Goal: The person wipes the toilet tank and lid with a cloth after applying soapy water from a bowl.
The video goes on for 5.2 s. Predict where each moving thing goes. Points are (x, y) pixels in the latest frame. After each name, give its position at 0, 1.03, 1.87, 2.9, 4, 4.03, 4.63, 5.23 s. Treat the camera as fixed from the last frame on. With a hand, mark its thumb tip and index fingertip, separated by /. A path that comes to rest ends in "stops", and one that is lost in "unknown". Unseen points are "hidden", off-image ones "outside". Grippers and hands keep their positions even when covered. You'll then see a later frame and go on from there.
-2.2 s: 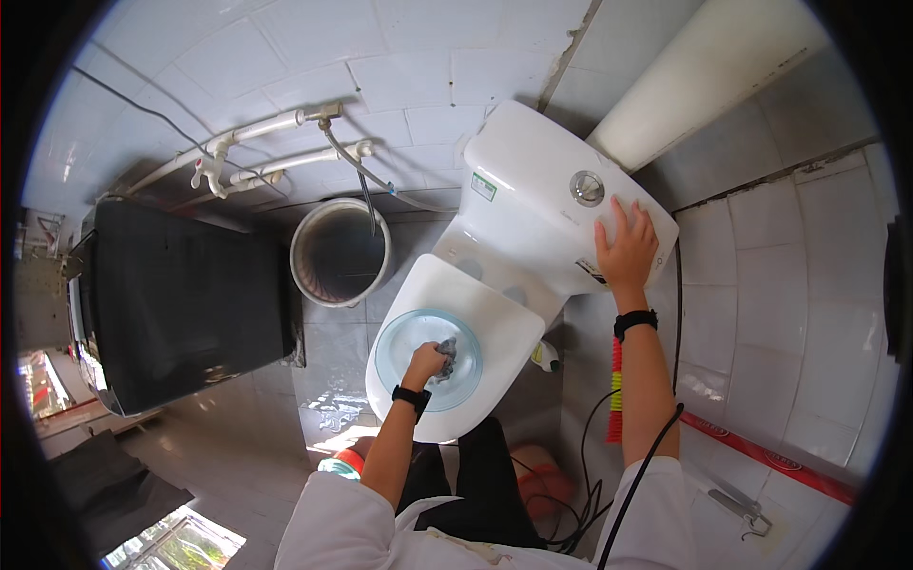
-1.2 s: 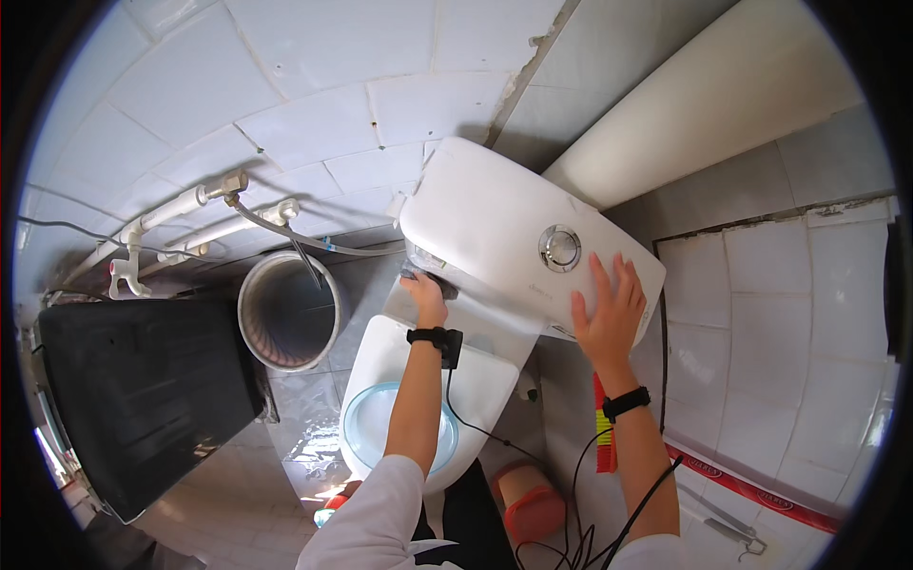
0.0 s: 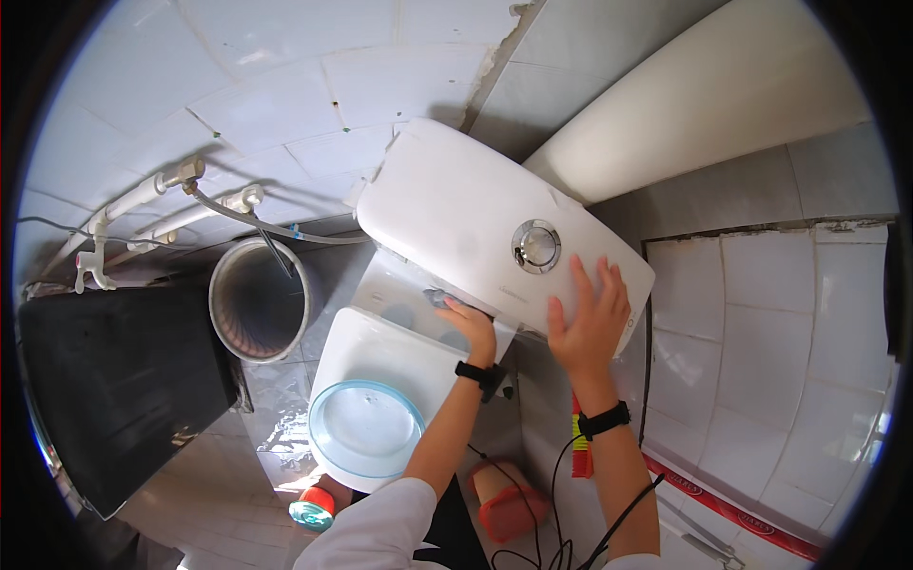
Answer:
gray cloth: (444, 301) (405, 289) (442, 291) (443, 299) (367, 261) (355, 254) (402, 288) (425, 300)
left hand: (449, 298)/(437, 300) (409, 281)/(412, 279) (448, 291)/(429, 286) (449, 300)/(437, 299) (356, 246)/(351, 240) (359, 248)/(351, 244) (416, 278)/(420, 274) (429, 285)/(431, 287)
right hand: (552, 299)/(577, 259) (550, 299)/(572, 260) (561, 302)/(583, 263) (558, 303)/(580, 264) (540, 302)/(565, 261) (543, 304)/(568, 263) (534, 300)/(564, 259) (535, 301)/(565, 258)

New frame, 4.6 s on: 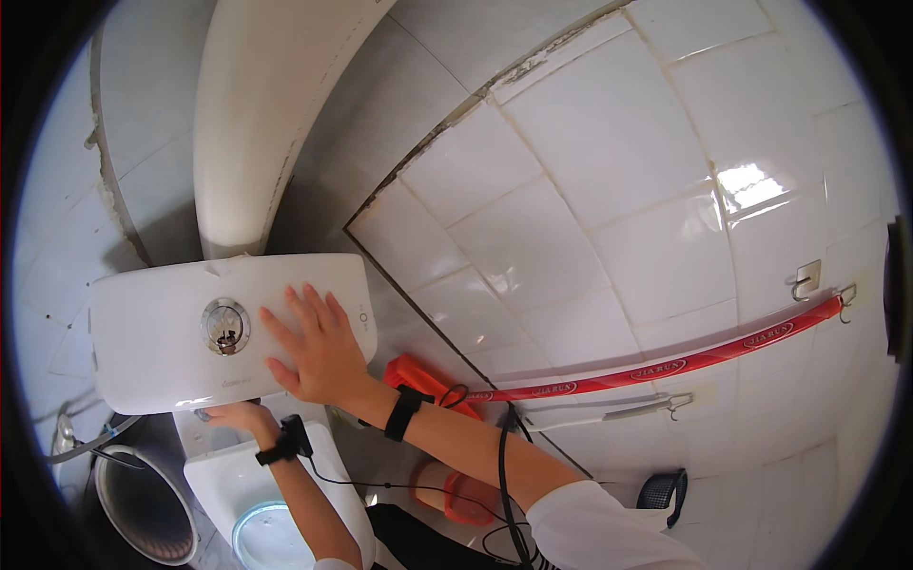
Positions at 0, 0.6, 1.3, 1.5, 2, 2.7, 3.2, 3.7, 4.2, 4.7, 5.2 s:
gray cloth: (207, 413) (234, 407) (222, 407) (226, 410) (233, 405) (220, 409) (239, 401) (306, 387) (194, 406) (195, 410) (182, 322)
left hand: (208, 398)/(211, 389) (225, 393)/(230, 391) (215, 397)/(221, 396) (231, 402)/(229, 398) (232, 394)/(240, 398) (225, 401)/(227, 399) (237, 398)/(242, 399) (305, 386)/(300, 380) (189, 405)/(184, 394) (195, 401)/(197, 403) (198, 327)/(177, 306)

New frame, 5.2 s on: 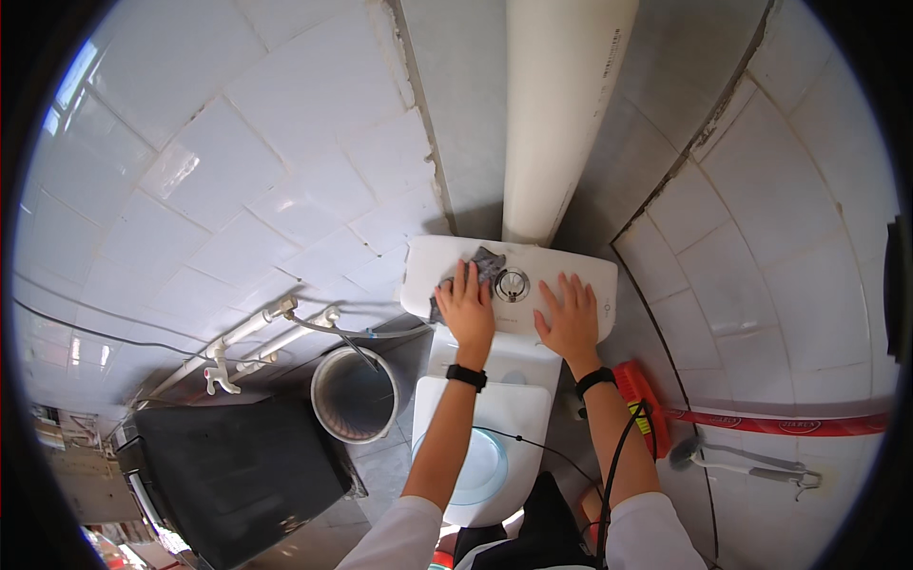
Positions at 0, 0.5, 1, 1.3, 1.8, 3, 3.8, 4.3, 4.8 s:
gray cloth: (474, 276) (464, 281) (468, 262) (430, 256) (426, 257) (498, 313) (445, 454) (470, 455) (458, 433)
left hand: (485, 283)/(473, 266) (493, 293)/(485, 271) (497, 269)/(494, 251) (462, 261)/(456, 242) (452, 261)/(447, 242) (525, 329)/(515, 306) (455, 460)/(445, 453) (483, 471)/(476, 464) (463, 443)/(457, 439)

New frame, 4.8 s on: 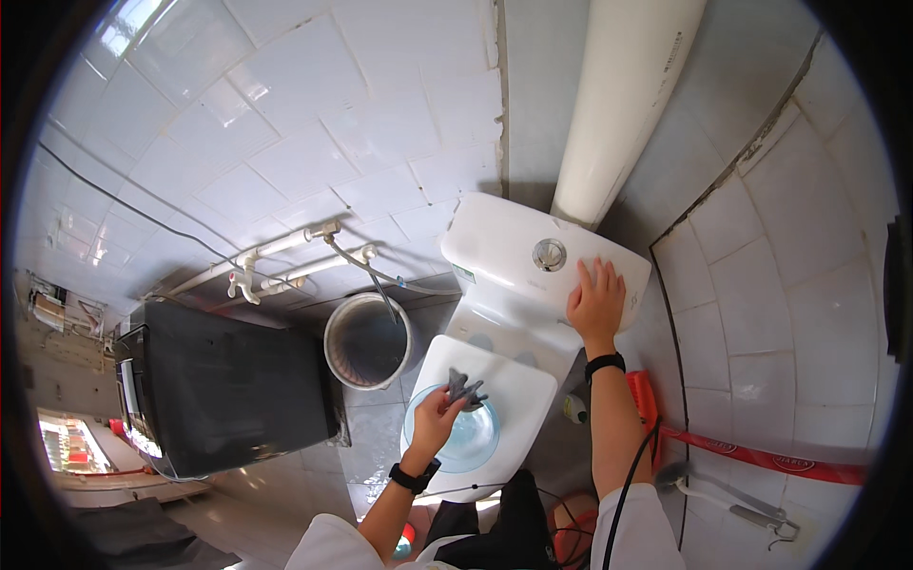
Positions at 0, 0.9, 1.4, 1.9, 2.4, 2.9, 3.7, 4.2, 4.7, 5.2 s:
gray cloth: (461, 390) (495, 227) (529, 248) (524, 253) (472, 237) (497, 258) (523, 257) (512, 210) (463, 218) (566, 272)
left hand: (463, 401)/(458, 397) (507, 235)/(501, 217) (531, 264)/(532, 241) (533, 275)/(531, 249) (487, 247)/(479, 226) (505, 275)/(503, 252) (530, 273)/(529, 251) (522, 226)/(517, 205) (474, 226)/(466, 205) (571, 295)/(574, 268)

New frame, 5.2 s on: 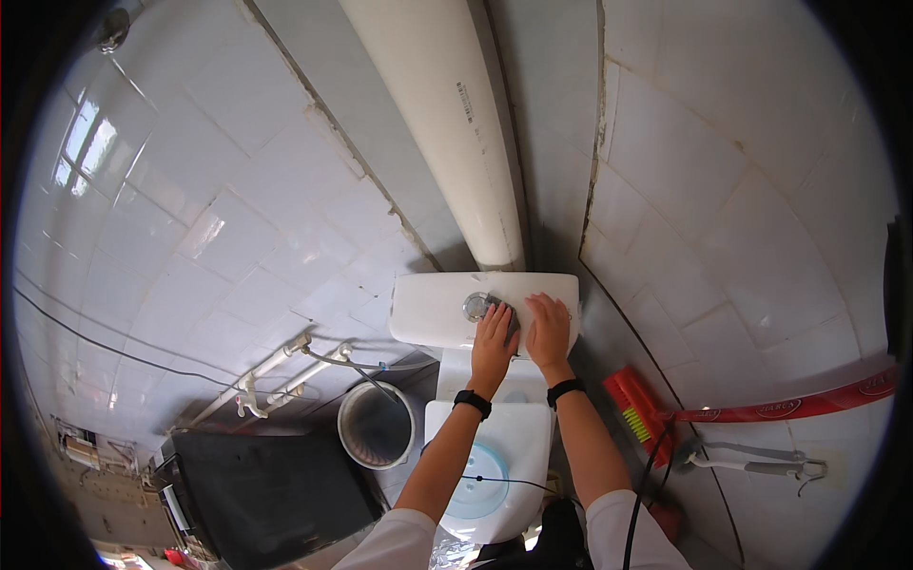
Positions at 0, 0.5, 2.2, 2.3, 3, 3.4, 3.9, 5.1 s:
gray cloth: (501, 313) (555, 292) (507, 307) (492, 309) (453, 474) (473, 482) (458, 322) (434, 291)
left hand: (513, 332)/(505, 307) (563, 310)/(560, 283) (521, 324)/(518, 304) (514, 328)/(511, 308) (470, 484)/(463, 472) (476, 484)/(471, 477) (469, 346)/(460, 337) (443, 308)/(433, 292)
right hand: (529, 322)/(524, 303) (564, 315)/(575, 297) (579, 316)/(585, 296) (579, 316)/(585, 296) (582, 309)/(585, 291) (584, 309)/(587, 290) (578, 313)/(582, 295) (577, 315)/(581, 295)

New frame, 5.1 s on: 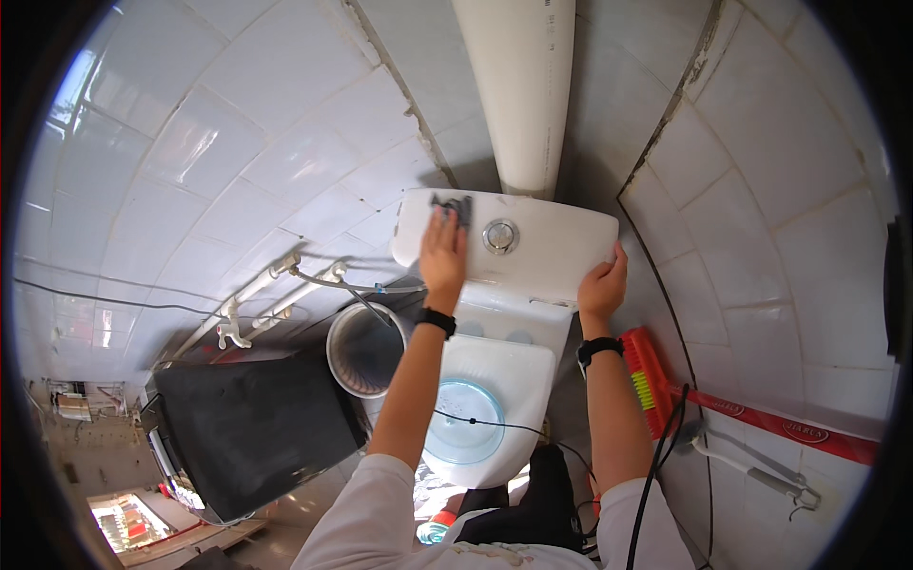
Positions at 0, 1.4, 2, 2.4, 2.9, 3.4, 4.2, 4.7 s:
gray cloth: (452, 212) (489, 226) (430, 246) (463, 313) (480, 295) (451, 296) (457, 314) (522, 327)
left hand: (461, 232)/(451, 213) (502, 238)/(488, 225) (450, 261)/(424, 247) (441, 304)/(442, 304) (498, 293)/(476, 295) (464, 293)/(446, 295) (456, 303)/(439, 302) (548, 325)/(527, 320)
right hand: (611, 263)/(617, 243) (609, 265)/(617, 245) (609, 264)/(615, 244) (607, 271)/(611, 249) (639, 270)/(644, 247) stops

